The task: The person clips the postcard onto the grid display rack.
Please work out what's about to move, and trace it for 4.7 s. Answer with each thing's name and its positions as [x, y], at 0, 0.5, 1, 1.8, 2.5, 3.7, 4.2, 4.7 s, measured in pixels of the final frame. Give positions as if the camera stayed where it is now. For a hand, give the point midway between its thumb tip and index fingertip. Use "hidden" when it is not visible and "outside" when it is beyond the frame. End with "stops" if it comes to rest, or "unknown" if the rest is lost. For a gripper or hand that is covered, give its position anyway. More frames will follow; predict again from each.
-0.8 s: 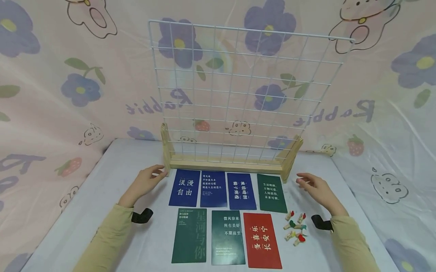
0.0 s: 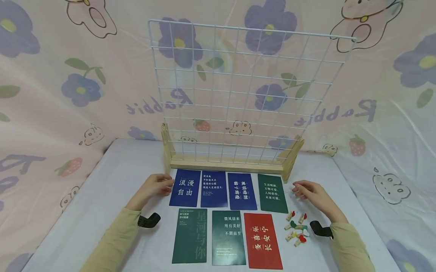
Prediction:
blue postcard with four large characters: [185, 188] [185, 188] [185, 188] [183, 187] [182, 186] [186, 183] [185, 182] [186, 179]
right hand: [298, 186] [297, 189] [297, 191] [296, 192] [297, 197] [294, 212] stops

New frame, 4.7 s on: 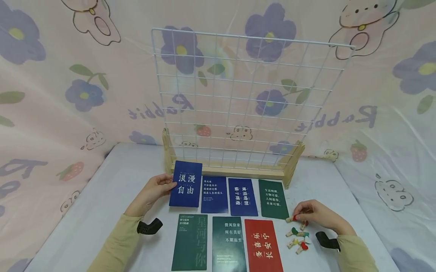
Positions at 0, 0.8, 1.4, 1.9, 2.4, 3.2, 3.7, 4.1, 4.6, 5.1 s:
blue postcard with four large characters: [186, 184] [188, 178] [190, 174] [191, 169] [193, 164] [192, 152] [194, 148] [194, 143] [194, 134] [191, 125]
wooden clip with red heart: [291, 219] [287, 199] [278, 185] [271, 176] [264, 166] [251, 152] [247, 148] [246, 142] [239, 131] [230, 119]
left hand: [177, 182] [178, 176] [180, 172] [181, 167] [183, 163] [181, 152] [182, 147] [182, 142] [181, 132] [180, 124]
right hand: [298, 218] [293, 198] [281, 181] [274, 173] [266, 164] [253, 149] [249, 144] [248, 138] [243, 125] [234, 113]

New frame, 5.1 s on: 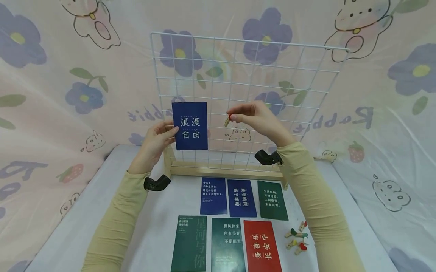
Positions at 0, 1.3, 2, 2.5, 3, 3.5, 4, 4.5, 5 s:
blue postcard with four large characters: [190, 126] [183, 101] [184, 95] [185, 92] [184, 89] [183, 88] stops
wooden clip with red heart: [228, 120] [210, 95] [213, 80] [208, 71] [200, 66] [195, 57] [194, 57] [191, 55] [189, 54]
left hand: [179, 126] [171, 99] [171, 93] [173, 90] [171, 88] [171, 86] stops
right hand: [232, 115] [214, 88] [218, 74] [214, 65] [205, 58] [199, 48] [197, 48] [194, 45] [192, 45]

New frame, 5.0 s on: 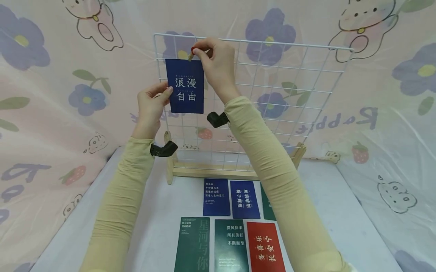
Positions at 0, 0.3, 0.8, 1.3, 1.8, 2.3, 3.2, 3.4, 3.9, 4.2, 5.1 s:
left hand: [173, 84] [174, 84] [174, 83] [174, 83] [174, 83] [173, 83] [168, 93] [170, 98] [182, 118] [191, 133] [194, 155]
right hand: [194, 45] [191, 48] [188, 47] [186, 48] [190, 49] [193, 56] [207, 76] [214, 86] [231, 110] [239, 127] [259, 151]

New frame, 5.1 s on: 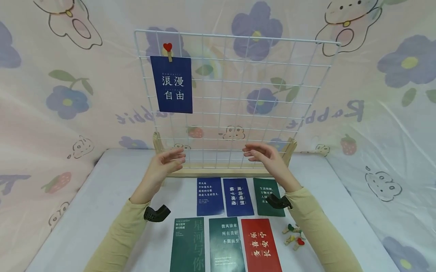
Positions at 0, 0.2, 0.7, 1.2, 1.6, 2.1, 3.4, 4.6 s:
left hand: [184, 155] [186, 161] [190, 173] [190, 178] [193, 181] [196, 182] stops
right hand: [250, 149] [256, 155] [269, 170] [273, 178] [275, 182] [277, 187] [280, 191] [296, 190]

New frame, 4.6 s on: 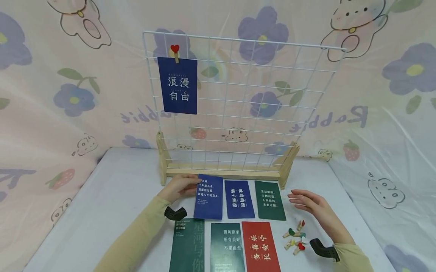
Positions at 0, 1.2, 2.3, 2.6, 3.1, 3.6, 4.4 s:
left hand: [201, 182] [195, 177] stops
right hand: [298, 194] [310, 208] [307, 218] [305, 222] stops

